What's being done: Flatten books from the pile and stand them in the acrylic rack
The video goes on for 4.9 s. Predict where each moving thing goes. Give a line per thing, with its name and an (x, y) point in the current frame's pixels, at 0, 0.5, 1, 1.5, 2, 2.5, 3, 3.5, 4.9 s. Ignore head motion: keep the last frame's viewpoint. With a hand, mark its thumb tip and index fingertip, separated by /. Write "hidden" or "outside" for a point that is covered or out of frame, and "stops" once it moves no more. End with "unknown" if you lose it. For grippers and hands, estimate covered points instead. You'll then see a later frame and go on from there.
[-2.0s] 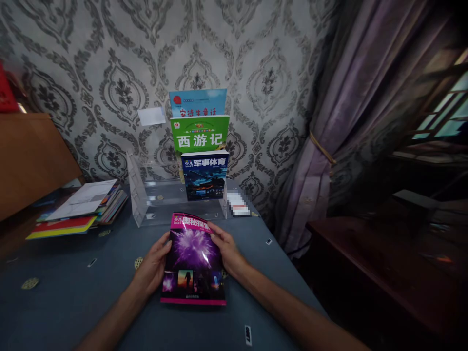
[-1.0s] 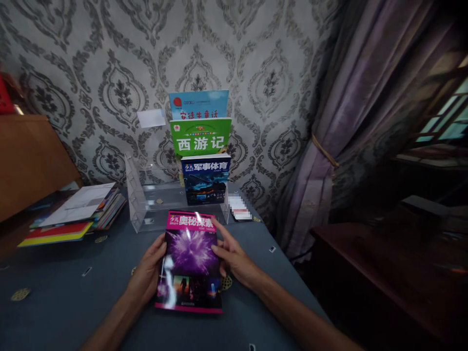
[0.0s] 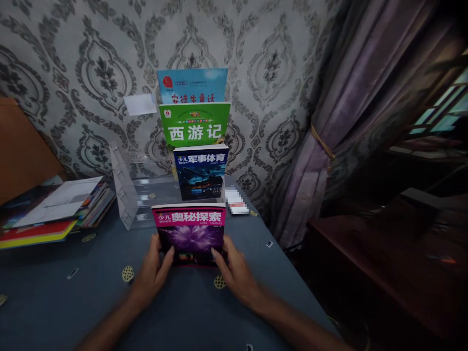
pink and purple book: (191, 238) (191, 238) (196, 228) (203, 210) (202, 192) (198, 163) (202, 158) (201, 158) (199, 164)
left hand: (172, 247)/(172, 240) (173, 248)/(166, 245) (180, 238)/(174, 232) (188, 218)/(185, 212) (187, 200)/(183, 195) (184, 174)/(178, 167) (185, 169)/(178, 165) (186, 170)/(177, 168) (184, 175)/(175, 162)
right hand: (214, 250)/(210, 243) (214, 248)/(209, 243) (216, 238)/(213, 233) (219, 217)/(218, 210) (218, 197)/(215, 192) (215, 170)/(213, 164) (218, 167)/(218, 161) (219, 165)/(218, 162) (222, 171)/(219, 172)

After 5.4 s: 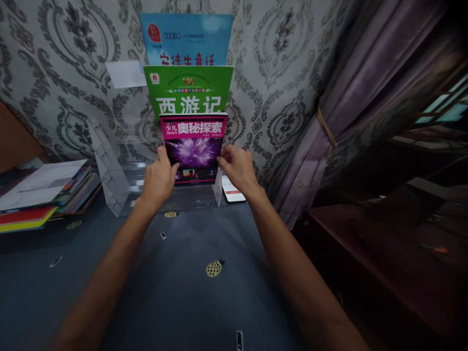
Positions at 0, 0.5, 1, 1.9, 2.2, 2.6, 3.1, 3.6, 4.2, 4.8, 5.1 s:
left hand: (176, 163)/(169, 151) (178, 167)/(168, 163) (177, 164)/(163, 138) (175, 149)/(165, 125) (174, 152)/(171, 135) (174, 153)/(172, 141) (174, 155)/(174, 145) (174, 155)/(174, 148) (173, 155)/(174, 150) (169, 156)/(172, 146) (149, 151)/(156, 140)
right hand: (218, 158)/(216, 159) (218, 156)/(214, 151) (217, 150)/(223, 120) (215, 148)/(224, 113) (212, 152)/(226, 118) (212, 153)/(225, 120) (211, 152)/(223, 124) (213, 153)/(225, 122) (218, 149)/(219, 129) (220, 148)/(223, 125) (226, 142)/(233, 120)

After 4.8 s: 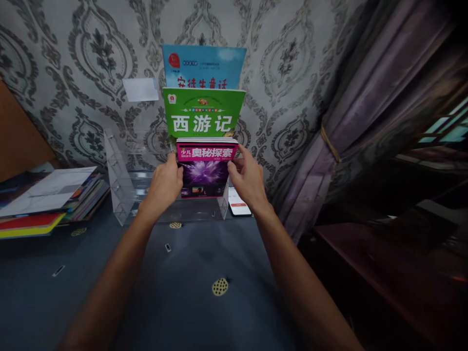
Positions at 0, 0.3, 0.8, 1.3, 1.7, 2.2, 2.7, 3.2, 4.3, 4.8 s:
left hand: (179, 168)/(182, 159) (160, 162)/(167, 153) (159, 175)/(170, 171) (173, 181)/(178, 168) (174, 183)/(177, 163) (160, 167)/(168, 157) unknown
right hand: (229, 162)/(233, 141) (235, 158)/(242, 137) (230, 158)/(230, 142) (218, 165)/(230, 135) (213, 168)/(219, 140) (214, 166)/(222, 138) (220, 162)/(224, 135) (220, 163)/(223, 136) (179, 251)/(172, 250) (178, 251)/(171, 250)

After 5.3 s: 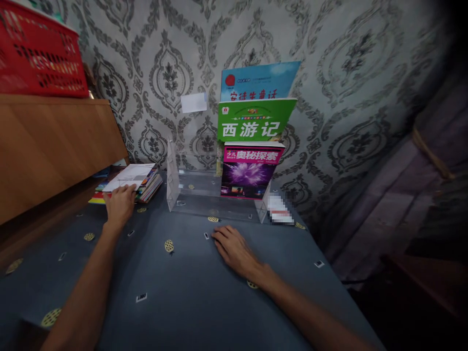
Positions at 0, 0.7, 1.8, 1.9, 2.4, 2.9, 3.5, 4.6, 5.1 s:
thin white booklet: (130, 177) (132, 182) (151, 224) (158, 231) (194, 253) (200, 264) (209, 275) (211, 263) (210, 263)
left hand: (135, 191)/(136, 186) (135, 195)/(139, 184) (163, 241)/(168, 242) (171, 248)/(177, 250) (218, 296)/(229, 275) (181, 230)/(192, 223) (189, 232)/(190, 235) (188, 233)/(183, 235) (194, 239)/(200, 237)
right hand: (216, 242)/(210, 240) (216, 242)/(210, 240) (216, 240)/(209, 238) (215, 241)/(210, 239) (216, 238)/(210, 234) (218, 245)/(208, 238) (225, 240)/(216, 235) (243, 289)/(240, 257) (224, 250)/(224, 232)

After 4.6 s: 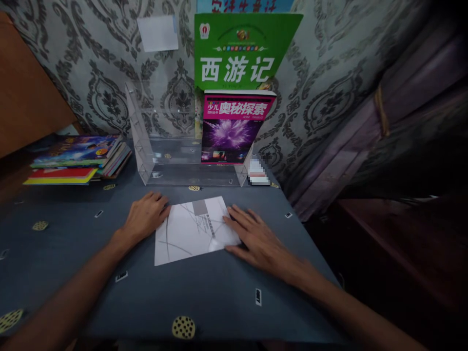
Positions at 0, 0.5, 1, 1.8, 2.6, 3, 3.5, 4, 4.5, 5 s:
thin white booklet: (195, 229) (194, 229) (194, 225) (196, 225) (197, 226) (196, 222) (196, 219) (206, 221) (206, 227) (205, 227)
left hand: (168, 205)/(163, 208) (175, 210)/(181, 207) (173, 207)/(182, 207) (163, 205)/(179, 208) (178, 213)/(180, 207) (198, 252)/(199, 222) (180, 244)/(199, 232) (195, 202)/(196, 202) (195, 250)/(210, 244) (198, 249)/(210, 241)
right hand: (226, 246)/(222, 220) (207, 216)/(206, 198) (218, 239)/(214, 219) (165, 270)/(156, 255) (233, 253)/(225, 231) (234, 252)/(226, 231) (243, 248)/(236, 222) (238, 249)/(233, 244) (239, 240)/(250, 260) (236, 227)/(246, 244)

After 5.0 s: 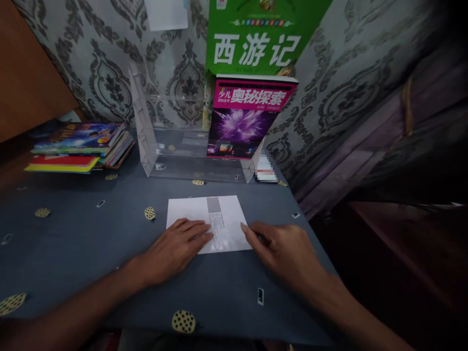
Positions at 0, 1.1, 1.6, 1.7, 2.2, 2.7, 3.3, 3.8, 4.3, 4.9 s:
left hand: (200, 245)/(213, 238) (171, 234)/(175, 223) (172, 235)/(172, 222) (172, 235)/(172, 222) (173, 235)/(170, 225) (198, 231)/(202, 220) (224, 235)/(229, 225) (222, 235)/(228, 224) (223, 236)/(229, 224) (197, 220)/(196, 199)
right hand: (241, 226)/(251, 243) (197, 227)/(176, 222) (180, 216)/(171, 203) (182, 215)/(172, 202) (229, 214)/(215, 199) (243, 208)/(235, 198) (274, 262)/(251, 256) (267, 255)/(243, 245) (243, 207)/(226, 198) (237, 208)/(227, 199)

